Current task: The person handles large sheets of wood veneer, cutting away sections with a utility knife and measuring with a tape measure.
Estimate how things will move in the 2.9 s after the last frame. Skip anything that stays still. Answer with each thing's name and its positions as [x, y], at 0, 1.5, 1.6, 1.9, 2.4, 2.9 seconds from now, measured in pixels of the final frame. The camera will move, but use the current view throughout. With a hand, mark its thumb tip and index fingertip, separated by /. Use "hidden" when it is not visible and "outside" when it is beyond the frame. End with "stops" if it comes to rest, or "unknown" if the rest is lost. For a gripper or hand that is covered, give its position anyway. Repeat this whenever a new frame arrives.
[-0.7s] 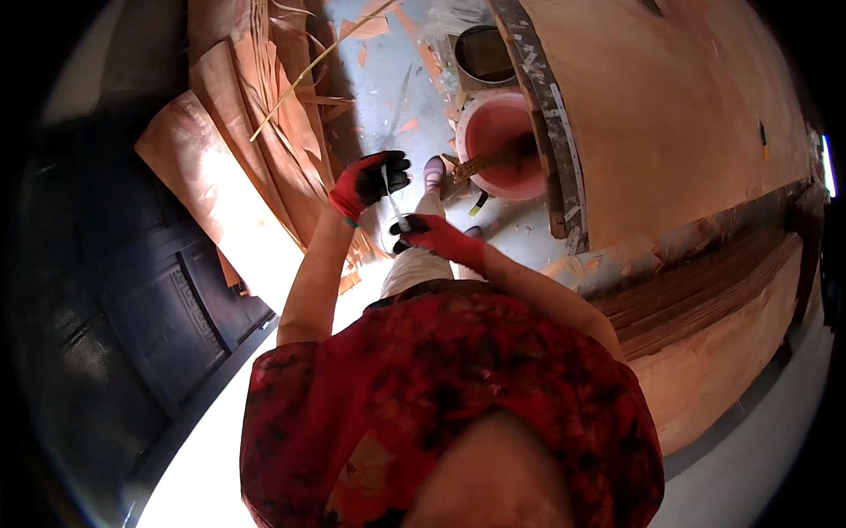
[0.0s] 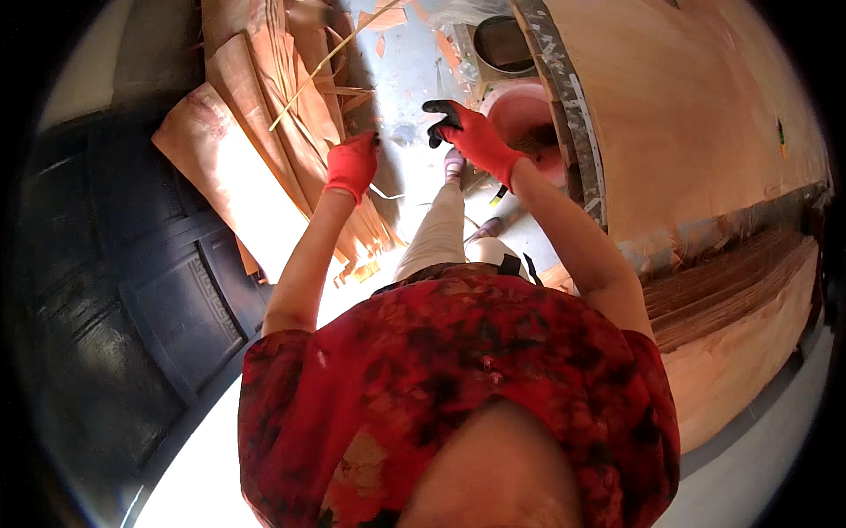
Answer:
white paper tape strip: [382, 194] [529, 102] [532, 121] [533, 129] [425, 73] [447, 75]
left hand: [374, 143]/[374, 139] [483, 60]/[486, 54] [484, 66]/[487, 61] [486, 65]/[486, 63] [343, 89]/[337, 93] [415, 54]/[413, 57]
right hand: [433, 136]/[423, 113] [495, 240]/[499, 236] [484, 170]/[501, 148] [486, 84]/[498, 64] [500, 90]/[508, 70] [444, 103]/[443, 110]

